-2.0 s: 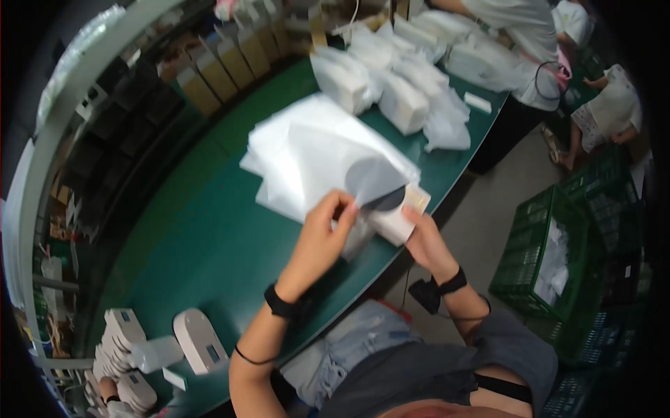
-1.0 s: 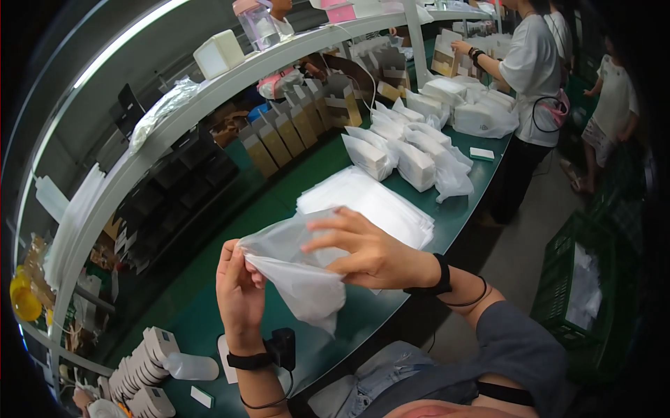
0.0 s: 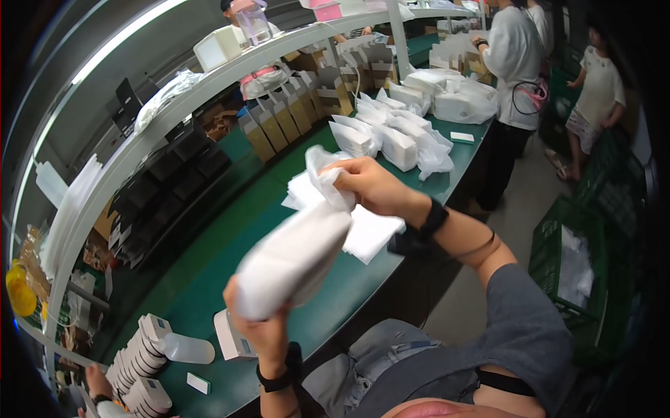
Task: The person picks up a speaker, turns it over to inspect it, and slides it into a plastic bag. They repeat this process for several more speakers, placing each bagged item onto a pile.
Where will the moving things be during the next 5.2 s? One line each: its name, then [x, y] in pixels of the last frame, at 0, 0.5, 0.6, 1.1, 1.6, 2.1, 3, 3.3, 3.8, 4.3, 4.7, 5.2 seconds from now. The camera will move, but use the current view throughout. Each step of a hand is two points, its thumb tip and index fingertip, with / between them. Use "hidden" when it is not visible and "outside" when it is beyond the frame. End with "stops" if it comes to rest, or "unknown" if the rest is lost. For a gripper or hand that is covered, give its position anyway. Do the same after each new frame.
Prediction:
white speaker with black disc: [288, 261] [380, 177] [404, 171] [412, 188] [408, 209] [410, 208] [388, 160] [380, 160] [384, 156] stops
translucent plastic bag: [296, 246] [379, 170] [394, 162] [403, 182] [399, 204] [403, 205] [389, 159] [381, 160] [385, 155] stops
left hand: [278, 292]/[259, 270] [359, 99]/[314, 66] [331, 48]/[287, 15] [284, 60]/[285, 3] [310, 20]/outside [309, 45]/outside [303, 360]/[300, 352] [303, 340]/[301, 333] [304, 337]/[306, 330] [299, 329]/[297, 319] [305, 337]/[292, 325] [261, 348]/[237, 346]
right hand: [329, 181]/[318, 185] [418, 170]/[381, 168] [432, 156]/[398, 161] [429, 183]/[412, 188] [418, 205]/[404, 212] [423, 205]/[408, 210] [396, 164]/[399, 144] [390, 165]/[389, 146] [402, 153]/[404, 136] [358, 256]/[355, 253] [311, 319]/[306, 318] [307, 312]/[302, 315]

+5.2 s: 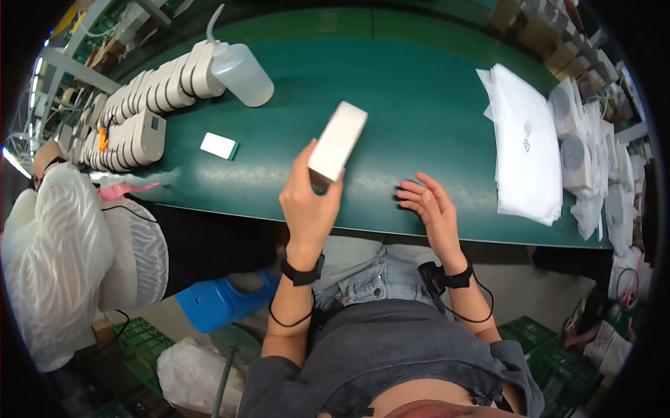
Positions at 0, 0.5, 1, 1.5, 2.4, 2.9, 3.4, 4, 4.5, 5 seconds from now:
white speaker with black disc: [337, 143] [456, 188] [467, 192] [471, 197] [471, 198] [444, 196] [461, 167] [583, 247] [519, 193] [595, 255]
left hand: [341, 174]/[315, 147] [406, 222]/[415, 179] [442, 235]/[404, 160] [445, 240]/[409, 159] [438, 242]/[410, 158] [424, 195]/[413, 156] [459, 204]/[423, 141] [461, 208]/[459, 166] [474, 206]/[509, 127] [516, 195]/[520, 176]
right hand: [427, 189]/[413, 182] [478, 201]/[456, 184] [475, 226]/[465, 191] [458, 240]/[463, 194] [461, 235]/[462, 191] [440, 252]/[477, 179] [490, 211]/[473, 173] [589, 249]/[586, 246] [534, 230]/[566, 200] [586, 279]/[585, 245]

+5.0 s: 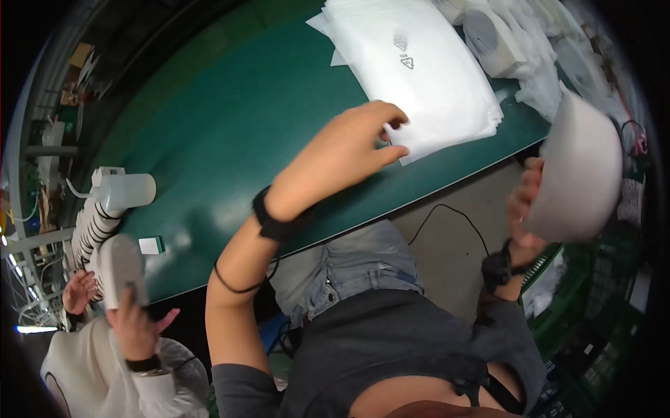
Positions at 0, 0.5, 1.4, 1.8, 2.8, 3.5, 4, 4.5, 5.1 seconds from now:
white speaker with black disc: [576, 172] [552, 144] [489, 101] [493, 115] [541, 140] [382, 130] [292, 135] [367, 229] [307, 188]
translucent plastic bag: [414, 68] [420, 61] [400, 70] [420, 79] [408, 105] [347, 118] [293, 133] [369, 198] [329, 172]
left hand: [418, 154]/[416, 125] [450, 134]/[447, 130] [453, 106]/[453, 111] [394, 65]/[400, 59] [376, 70]/[394, 81] [438, 162]/[429, 159] [245, 123]/[253, 111] [287, 109]/[298, 70] [287, 215]/[265, 165]
right hand: [572, 209]/[556, 160] [575, 181]/[567, 161] [509, 133]/[491, 111] [510, 143]/[499, 126] [557, 178]/[549, 148] [437, 158]/[433, 142] [364, 181]/[359, 172] [403, 168]/[412, 172] [434, 83]/[407, 78]

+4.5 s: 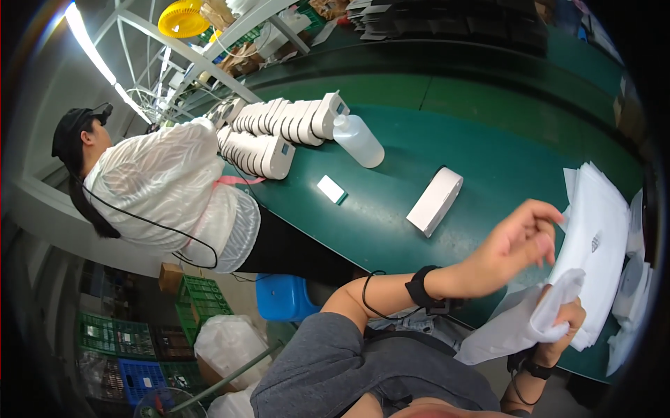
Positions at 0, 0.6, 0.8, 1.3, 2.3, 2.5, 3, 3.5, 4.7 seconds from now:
white speaker with black disc: [502, 332] [504, 285] [470, 341] [580, 310] [630, 285] stops
translucent plastic bag: [520, 319] [519, 290] [472, 342] [581, 311] [631, 283] stops
white speaker with black disc: [434, 201] [434, 201] [434, 201] [434, 201] [492, 222] [499, 242] [492, 247] [500, 220] [494, 233]
left hand: [550, 254]/[562, 233] [492, 291]/[505, 254] [468, 351]/[509, 341] [517, 293]/[539, 265] [475, 212]/[476, 189] [481, 223]/[485, 201] [478, 232]/[469, 195] [483, 239]/[502, 192] [431, 217]/[487, 194]
right hand: [548, 321]/[547, 326] [591, 293]/[585, 279] [511, 312]/[505, 305] [581, 335]/[587, 321] [564, 301]/[557, 257] [510, 298]/[529, 252] [485, 291]/[517, 255] [523, 319]/[566, 274] [505, 300]/[512, 252]

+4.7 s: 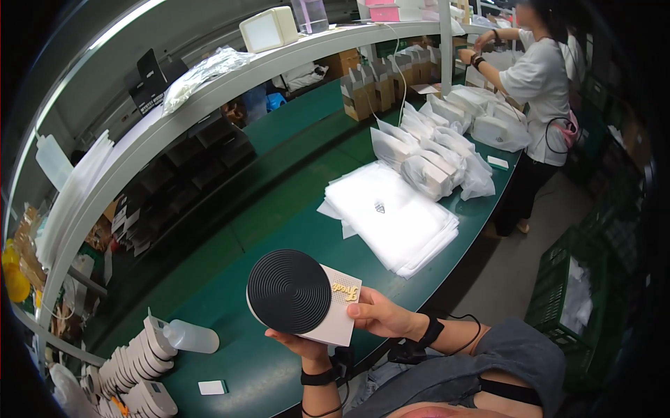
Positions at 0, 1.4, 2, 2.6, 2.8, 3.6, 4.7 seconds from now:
white speaker with black disc: [304, 297] [414, 204] [358, 283] [332, 288] [312, 297] [260, 338] [314, 294]
left hand: [260, 333]/[274, 286] [310, 331]/[292, 297] [371, 307]/[311, 283] [299, 303]/[252, 289] [305, 308]/[266, 298] [224, 343]/[244, 300] [268, 333]/[259, 300]
right hand: [350, 308]/[326, 290] [442, 227]/[428, 218] [393, 306]/[386, 284] [361, 305]/[360, 282] [352, 306]/[347, 280] [354, 327]/[341, 311] [351, 307]/[343, 281]

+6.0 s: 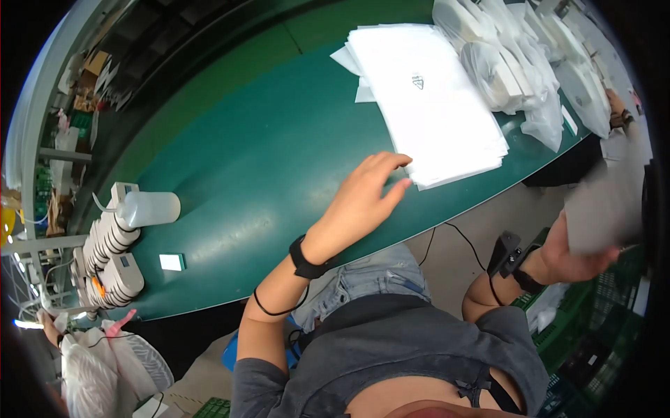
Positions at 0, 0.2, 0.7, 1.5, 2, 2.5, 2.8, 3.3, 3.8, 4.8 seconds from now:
white speaker with black disc: [605, 204] [617, 185] [538, 127] [576, 148] [459, 127] [437, 209] [440, 171] [397, 152] [301, 195] [310, 212]
translucent plastic bag: [427, 102] [427, 102] [430, 93] [413, 91] [406, 123] [413, 124] [394, 121] [368, 146] [284, 187] [319, 163]
left hand: [409, 183]/[402, 153] [428, 171]/[426, 147] [417, 155]/[415, 150] [414, 126]/[409, 126] [422, 120]/[423, 119] [418, 112]/[417, 118] [432, 155]/[428, 154] [404, 204]/[402, 199] [222, 164]/[234, 161] [259, 218]/[292, 192]
right hand: [601, 239]/[612, 199] [606, 238]/[618, 206] [556, 170]/[543, 145] [578, 195]/[575, 168] [485, 161]/[464, 137] [485, 204]/[453, 187] [460, 185]/[448, 165] [430, 175]/[411, 170] [339, 220]/[330, 211] [344, 180]/[313, 141]

